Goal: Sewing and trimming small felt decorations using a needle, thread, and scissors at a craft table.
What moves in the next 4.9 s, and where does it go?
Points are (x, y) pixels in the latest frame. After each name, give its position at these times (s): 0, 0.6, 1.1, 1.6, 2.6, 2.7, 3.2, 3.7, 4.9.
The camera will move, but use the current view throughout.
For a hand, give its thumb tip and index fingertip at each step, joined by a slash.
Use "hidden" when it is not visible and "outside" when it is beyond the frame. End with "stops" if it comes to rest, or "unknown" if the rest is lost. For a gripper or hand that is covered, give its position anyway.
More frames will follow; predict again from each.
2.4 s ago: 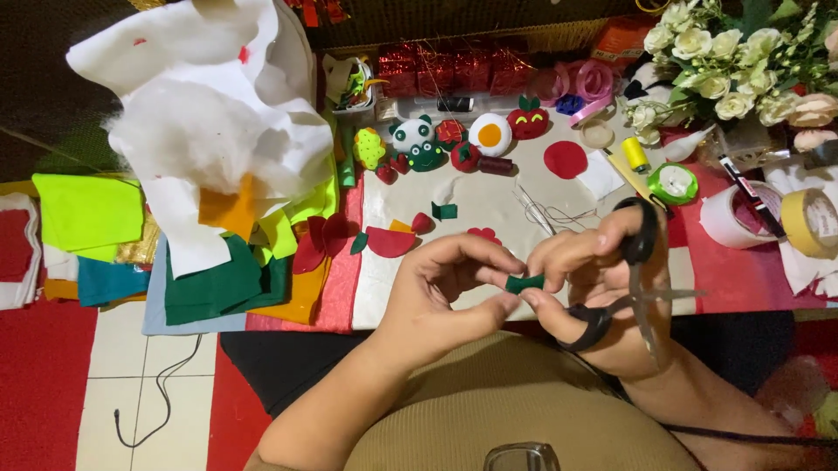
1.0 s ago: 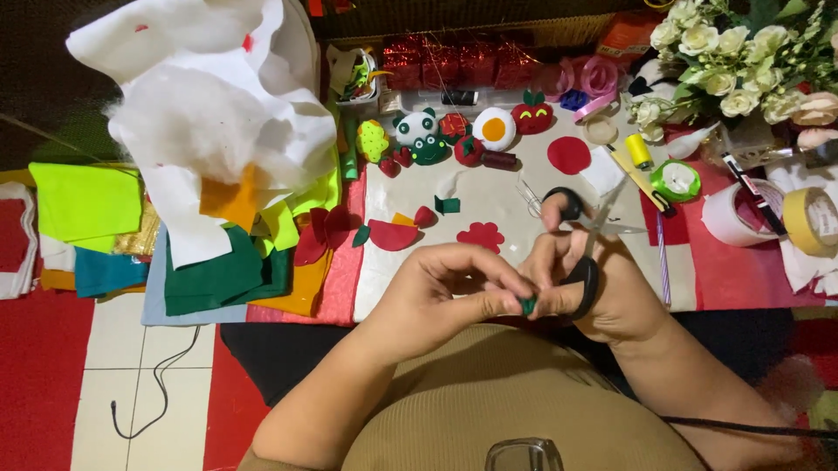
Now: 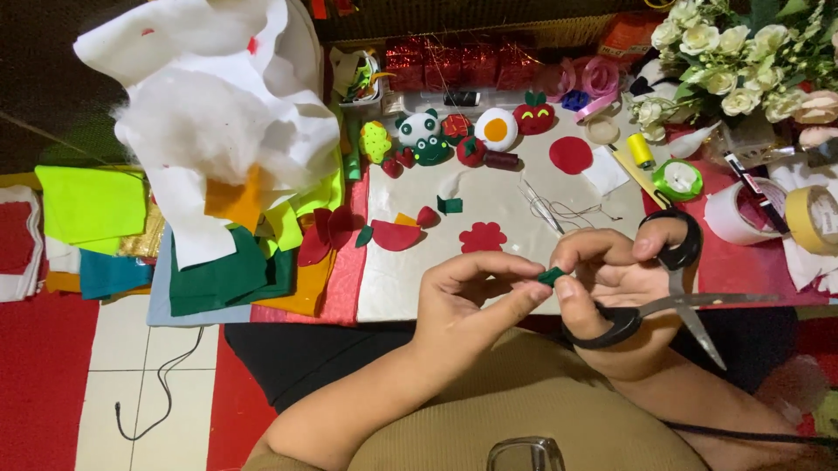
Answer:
black-handled scissors: (670, 298) (651, 271) (540, 291) (542, 292) (548, 290) (547, 291) (551, 282) (542, 293) (558, 298)
small dark green felt piece: (550, 276) (536, 266) (515, 249) (524, 253) (526, 254) (524, 253) (531, 251) (522, 263) (537, 282)
left hand: (542, 292)/(536, 276) (535, 282)/(526, 263) (509, 259)/(505, 250) (518, 264)/(513, 254) (521, 263)/(515, 260) (518, 263)/(510, 258) (525, 270)/(519, 245) (522, 269)/(515, 257) (525, 288)/(525, 280)
right hand: (568, 281)/(633, 262) (557, 268)/(623, 248) (496, 339)/(522, 279) (499, 337)/(533, 298) (509, 341)/(533, 303) (507, 337)/(538, 306) (507, 322)/(544, 306) (492, 333)/(537, 318) (510, 345)/(563, 317)

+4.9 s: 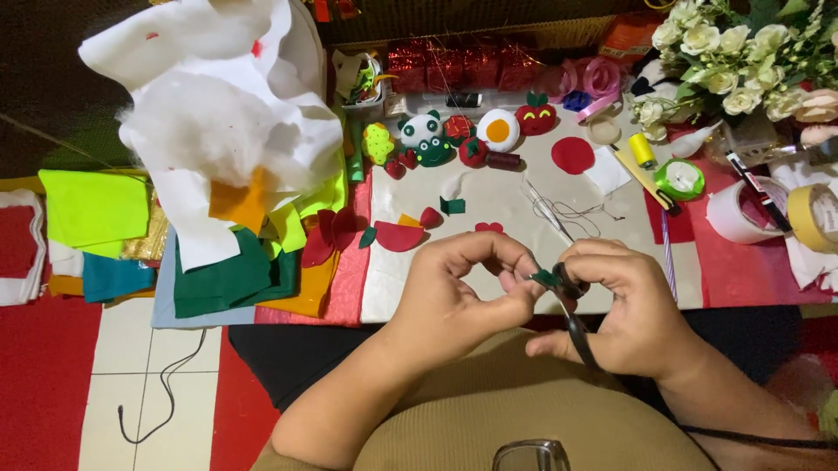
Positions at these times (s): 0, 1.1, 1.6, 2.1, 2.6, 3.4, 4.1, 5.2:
black-handled scissors: (563, 296) (606, 231) (615, 246) (649, 349) (617, 279) (561, 282) stops
small dark green felt piece: (543, 279) (535, 276) (546, 301) (551, 274) (545, 256) (544, 248) (537, 252) (540, 266)
left hand: (531, 285)/(531, 277) (534, 277)/(536, 264) (547, 304)/(549, 260) (549, 293)/(540, 265) (537, 265)/(536, 255) (537, 259)/(527, 263) (527, 263)/(521, 266) (530, 280)/(515, 283)
right hand: (516, 342)/(569, 314) (557, 278)/(568, 238) (559, 317)/(558, 266) (562, 288)/(662, 277) (559, 339)/(584, 265) (508, 318)/(546, 291) (543, 309)/(579, 306) (526, 330)/(592, 310)

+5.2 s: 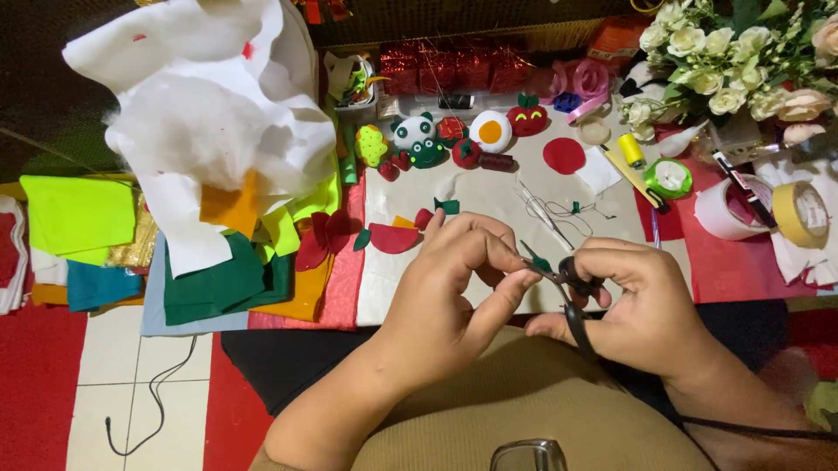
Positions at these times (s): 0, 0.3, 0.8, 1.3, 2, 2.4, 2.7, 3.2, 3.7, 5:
black-handled scissors: (563, 283) (561, 281) (560, 277) (556, 273) (611, 244) (563, 233) (592, 231) (599, 207) stops
small dark green felt piece: (540, 264) (538, 260) (530, 256) (523, 251) (548, 273) (525, 271) (523, 257) (560, 251) (554, 251) (507, 265)
left hand: (530, 278)/(515, 282) (528, 270)/(518, 273) (520, 264)/(513, 269) (516, 260)/(511, 261) (554, 284)/(545, 256) (532, 291)/(517, 262) (528, 279)/(507, 262) (550, 265)/(537, 259) (555, 281)/(540, 252) (482, 242)/(477, 225)
right hand: (525, 328)/(589, 307) (525, 321)/(603, 310) (529, 326)/(596, 299) (527, 306)/(580, 297) (556, 279)/(554, 266) (544, 277)/(555, 217) (587, 259)/(620, 222) (577, 268)/(562, 244) (565, 262)/(562, 254) (521, 271)/(521, 230)

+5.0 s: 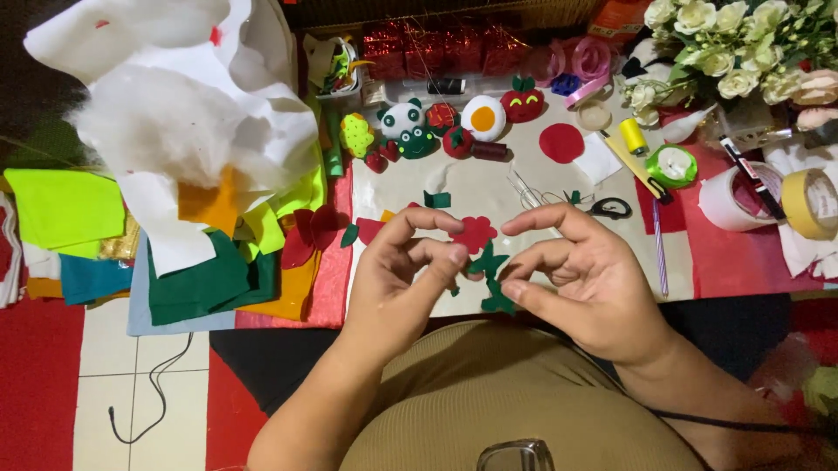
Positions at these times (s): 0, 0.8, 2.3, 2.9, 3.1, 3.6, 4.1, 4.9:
black-handled scissors: (592, 212) (592, 212) (618, 213) (569, 288) (563, 290) (569, 295) (579, 252) (602, 219)
small dark green felt piece: (492, 277) (487, 273) (492, 251) (519, 268) (520, 271) (521, 268) (497, 256) (467, 240)
left hand: (464, 254)/(459, 235) (484, 289)/(488, 256) (497, 265)/(500, 225) (515, 291)/(529, 253) (518, 292)/(532, 254) (517, 294)/(526, 250) (410, 254)/(400, 204) (448, 239)/(401, 162)
right hand: (508, 282)/(509, 238) (576, 228)/(591, 200) (609, 273)/(646, 204) (568, 351)/(621, 308) (562, 351)/(622, 306) (563, 352)/(620, 313) (552, 320)/(546, 257) (595, 238)/(628, 208)

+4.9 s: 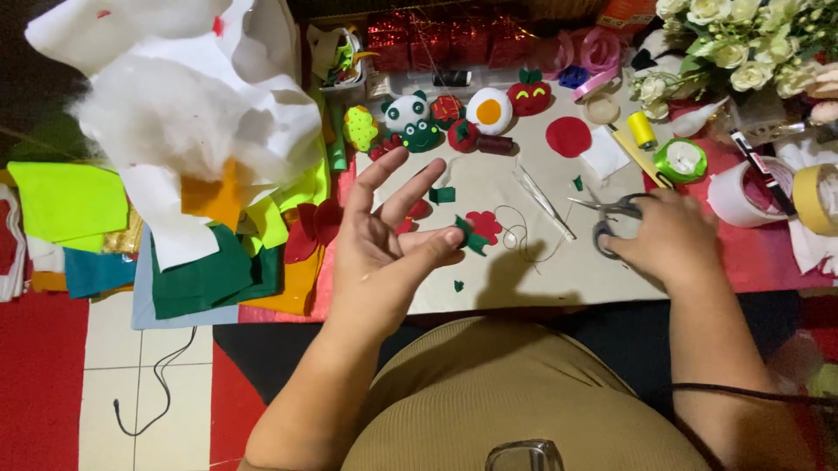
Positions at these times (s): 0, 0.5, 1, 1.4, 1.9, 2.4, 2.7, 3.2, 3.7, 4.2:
black-handled scissors: (606, 215) (611, 229) (611, 229) (611, 229) (600, 214) (612, 230) (614, 237) (592, 285) (581, 291) (613, 296)
small dark green felt piece: (470, 237) (540, 239) (545, 238) (518, 233) (529, 248) (522, 271) (527, 274) (556, 287) (552, 286) (545, 290)
left hand: (451, 236)/(403, 157) (515, 237)/(471, 151) (535, 259)/(493, 178) (512, 239)/(509, 230) (514, 245)/(508, 244) (504, 264)/(503, 260) (513, 270)/(508, 265) (535, 283)/(533, 281) (526, 281)/(528, 277) (529, 283)/(524, 283)
right hand: (599, 235)/(633, 204) (556, 251)/(560, 251) (561, 249)/(563, 253) (573, 234)/(575, 208) (603, 246)/(624, 210) (617, 254)/(636, 222) (625, 263)/(640, 236) (567, 344)/(593, 283) (548, 342)/(590, 298) (582, 338)/(604, 297)

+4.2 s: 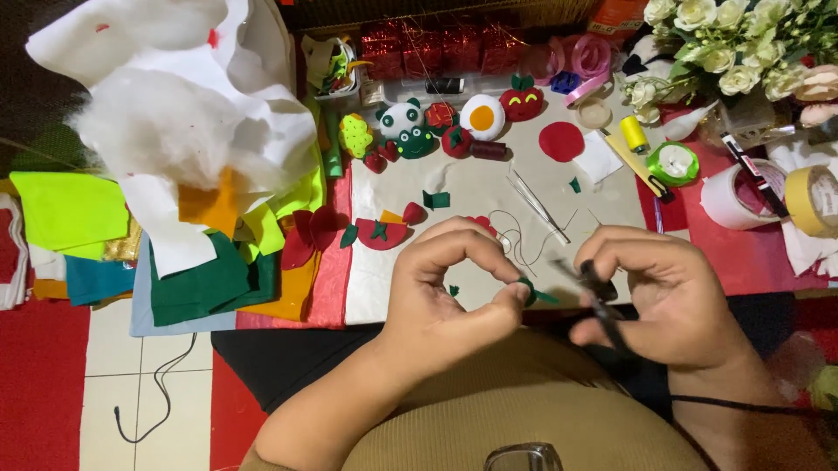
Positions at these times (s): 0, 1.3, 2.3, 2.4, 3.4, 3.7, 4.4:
black-handled scissors: (594, 298) (597, 256) (545, 313) (546, 314) (581, 295) (595, 281) (600, 276)
left hand: (518, 286)/(513, 286) (520, 307)/(512, 298) (503, 289)/(491, 292) (504, 291)/(492, 292) (509, 293)/(493, 296) (523, 303)/(512, 300) (529, 293)/(519, 239)
right hand: (573, 341)/(595, 300) (565, 327)/(541, 276) (525, 358)/(571, 320) (522, 358)/(574, 321) (564, 349)/(558, 304) (549, 306)/(554, 296) (553, 291)/(557, 279)

